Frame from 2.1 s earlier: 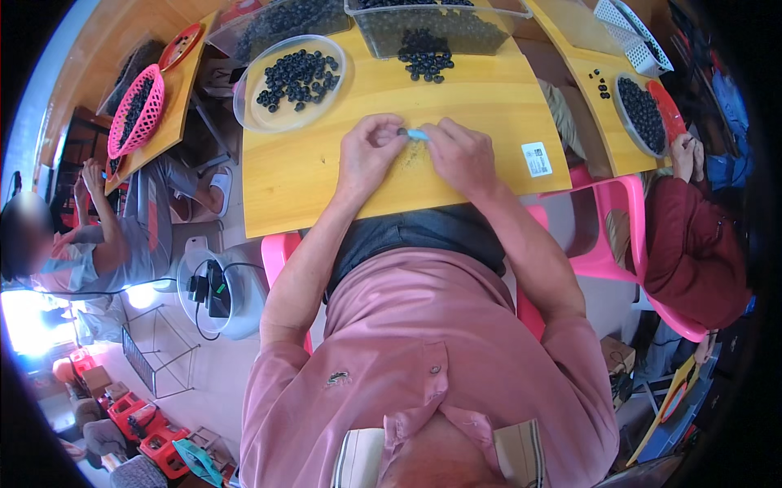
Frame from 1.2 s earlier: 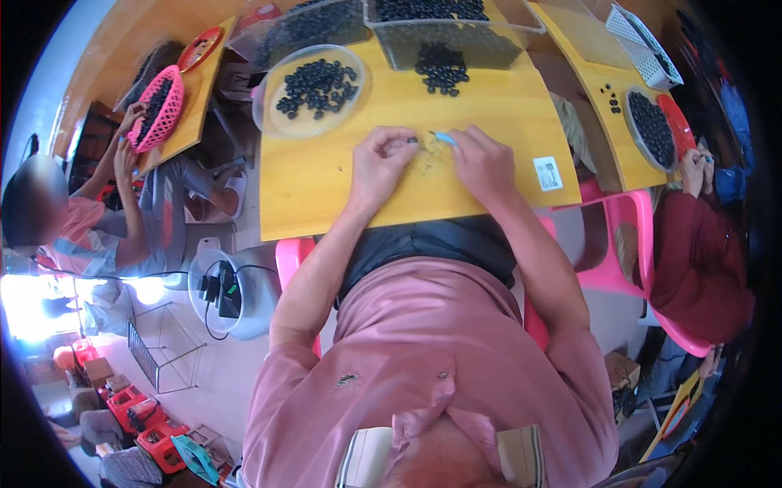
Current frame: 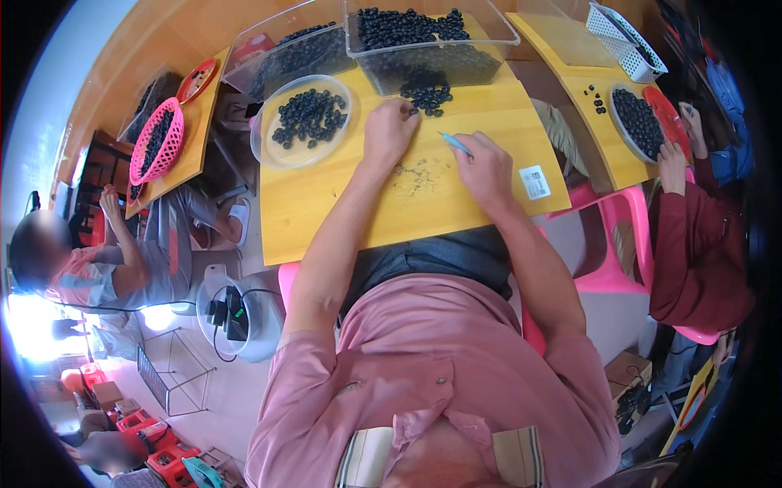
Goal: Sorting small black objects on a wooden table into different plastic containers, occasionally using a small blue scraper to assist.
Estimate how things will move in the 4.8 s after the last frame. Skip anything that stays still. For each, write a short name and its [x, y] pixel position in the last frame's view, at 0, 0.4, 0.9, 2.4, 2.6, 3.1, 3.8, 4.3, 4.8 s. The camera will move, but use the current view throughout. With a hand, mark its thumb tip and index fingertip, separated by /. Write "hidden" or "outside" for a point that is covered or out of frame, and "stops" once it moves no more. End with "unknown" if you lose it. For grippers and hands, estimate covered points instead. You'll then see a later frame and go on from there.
small blue scraper: [455, 143] [445, 150] [421, 165] [448, 144] [452, 142] [451, 144] [430, 161] [423, 164] [432, 156]
small black ring: [413, 111] [402, 159] [407, 163] hidden hidden hidden hidden hidden hidden
small black ring: hidden hidden hidden hidden hidden [411, 106] [402, 157] [410, 162] [410, 162]
left hand: [419, 116]/[407, 109] [405, 163]/[404, 152] [412, 169]/[405, 152] [336, 117]/[332, 99] [396, 113]/[396, 98] [414, 113]/[414, 103] [406, 162]/[402, 150] [412, 168]/[407, 151] [412, 167]/[404, 149]
right hand: [456, 146]/[454, 139] [446, 153]/[445, 145] [433, 170]/[432, 165] [452, 149]/[451, 142] [455, 146]/[455, 141] [456, 150]/[453, 141] [436, 165]/[435, 159] [435, 169]/[432, 163] [443, 163]/[442, 157]

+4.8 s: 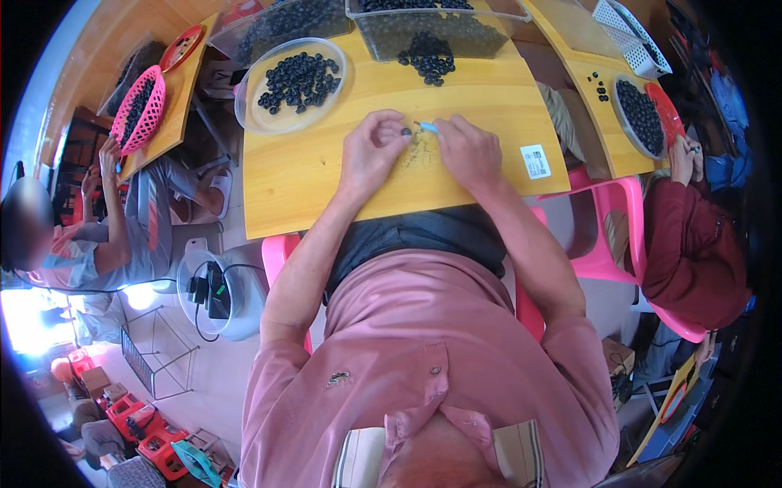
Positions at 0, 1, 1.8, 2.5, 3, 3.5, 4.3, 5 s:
small blue scraper: [429, 127] [444, 118] [440, 120] [429, 130] [418, 137] [426, 127] [459, 111] [462, 110]
pile of small black rings: [428, 63] [428, 63] [428, 63] [428, 63] [428, 63] [428, 63] [428, 63] [405, 80]
small black ring: hidden hidden [396, 85] [398, 132] [404, 134] [404, 136] hidden hidden
left hand: [407, 138]/[400, 118] [399, 78]/[410, 58] [397, 95]/[401, 84] [402, 138]/[397, 122] [406, 141]/[402, 125] [407, 142]/[400, 123] [386, 85]/[384, 63] [423, 103]/[420, 72]
right hand: [441, 135]/[439, 129] [448, 123]/[449, 117] [447, 125]/[445, 118] [434, 135]/[434, 128] [430, 141]/[431, 137] [437, 135]/[435, 133] [460, 116]/[459, 108] [460, 110]/[461, 105]

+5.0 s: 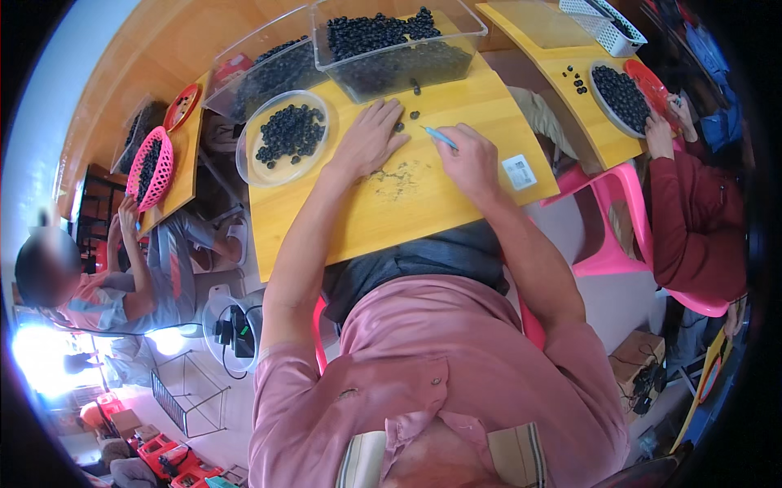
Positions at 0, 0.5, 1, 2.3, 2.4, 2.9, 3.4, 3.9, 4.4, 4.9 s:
small blue scraper: [440, 137] [443, 136] [442, 136] [437, 141] [437, 141] [438, 142] [433, 148] [432, 152] [406, 164] [404, 165]
pile of small black rings: [386, 117] [385, 114] [371, 122] [364, 126] stops
small black ring: hidden hidden hidden [375, 160] [375, 160] [366, 153] [375, 158] [373, 157] [390, 163] [393, 163]
left hand: [406, 136]/[399, 107] [434, 120]/[433, 94] [385, 140]/[395, 125] [368, 156]/[363, 151] [367, 159]/[366, 152] [372, 159]/[374, 149] [382, 163]/[379, 153] [379, 162]/[375, 150] [394, 168]/[391, 156] [394, 170]/[389, 150]
right hand: [438, 137]/[438, 132] [440, 137]/[440, 131] [437, 137]/[437, 131] [437, 142]/[435, 136] [436, 142]/[435, 137] [435, 144]/[435, 138] [430, 151]/[429, 144] [429, 153]/[427, 147] [415, 167]/[413, 162] [415, 168]/[414, 163]

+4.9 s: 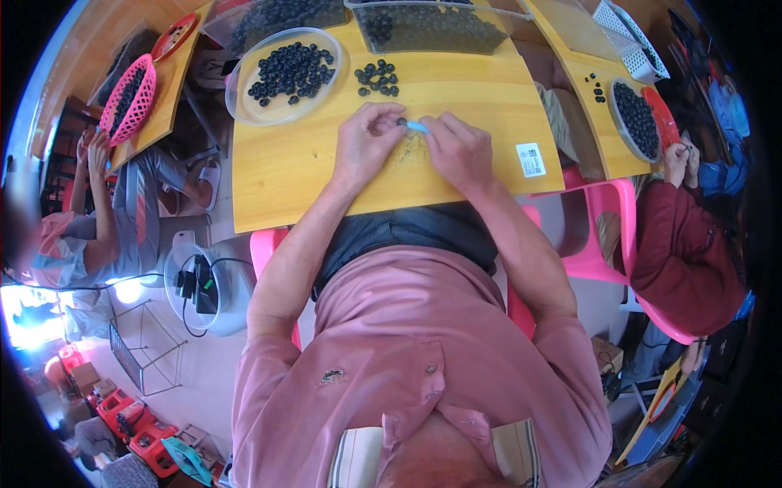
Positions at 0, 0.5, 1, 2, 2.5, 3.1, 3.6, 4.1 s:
small blue scraper: [415, 126] [415, 124] [424, 118] [436, 119] [425, 121] [413, 128] [410, 127] [429, 122]
small black ring: hidden hidden [361, 92] [365, 89] [382, 118] [397, 125] [396, 125] [357, 93]
left hand: [401, 129]/[399, 108] [405, 128]/[397, 105] [402, 127]/[397, 110] [368, 99]/[361, 93] [387, 125]/[385, 114] [399, 132]/[393, 115] [398, 131]/[391, 113] [354, 100]/[350, 88]
right hand: [426, 131]/[426, 126] [427, 131]/[426, 125] [437, 124]/[436, 120] [442, 123]/[441, 117] [434, 128]/[432, 119] [424, 134]/[424, 128] [423, 133]/[424, 129] [436, 129]/[435, 121]

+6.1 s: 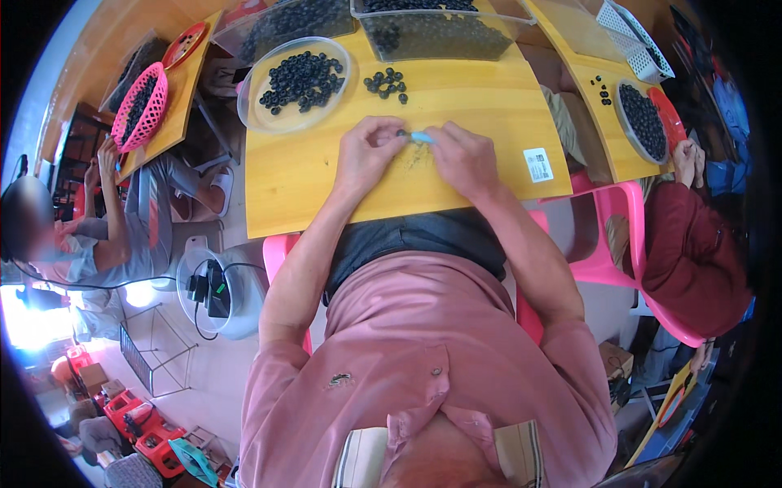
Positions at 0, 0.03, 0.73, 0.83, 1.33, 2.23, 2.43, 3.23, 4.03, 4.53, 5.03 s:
small blue scraper: [420, 137] [419, 137] [425, 130] [425, 133] [436, 126] [446, 122] [448, 123] [438, 130] [422, 133] [420, 133] [434, 127]
small black ring: [403, 98] [403, 98] [403, 98] [403, 98] [403, 98] [407, 105] [405, 109] [399, 125] [408, 130] [406, 129] [399, 121]
left hand: [404, 139]/[401, 124] [404, 139]/[401, 124] [403, 139]/[398, 120] [398, 136]/[394, 120] [345, 74]/[345, 63] [402, 109]/[410, 96] [406, 113]/[412, 101] [401, 132]/[400, 119] [411, 138]/[406, 119] [410, 136]/[402, 117] [399, 127]/[396, 115]
right hand: [432, 140]/[432, 137] [431, 140]/[431, 137] [438, 138]/[437, 133] [437, 140]/[436, 133] [445, 134]/[443, 126] [449, 124]/[449, 118] [452, 126]/[450, 117] [443, 134]/[442, 126] [434, 140]/[433, 134] [435, 137]/[434, 135] [440, 134]/[443, 131]

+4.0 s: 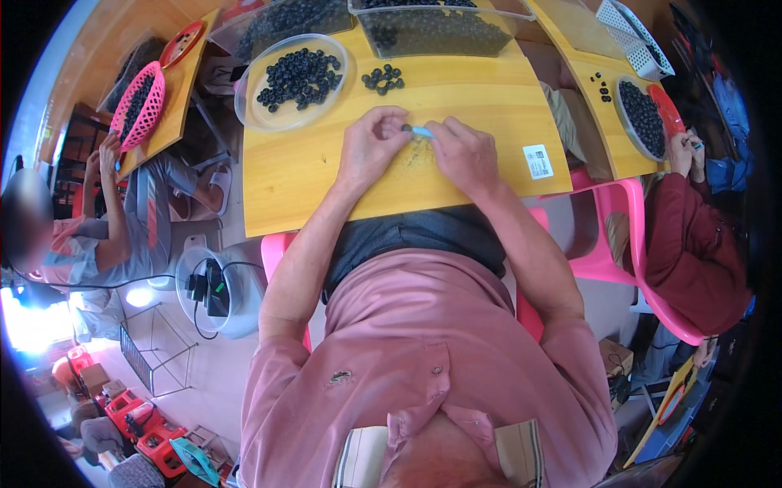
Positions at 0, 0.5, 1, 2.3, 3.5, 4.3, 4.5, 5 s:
small blue scraper: [420, 131] [418, 130] [432, 124] [439, 126] [414, 136] [424, 127] [433, 125] [433, 123]
small black ring: [381, 90] [381, 90] [381, 90] [381, 106] [400, 132] [398, 131] [394, 128] hidden
left hand: [409, 135]/[404, 116] [408, 134]/[400, 114] [398, 125]/[394, 113] [389, 112]/[388, 100] [402, 140]/[397, 123] [402, 140]/[400, 126] [394, 132]/[393, 122] [370, 91]/[374, 79]

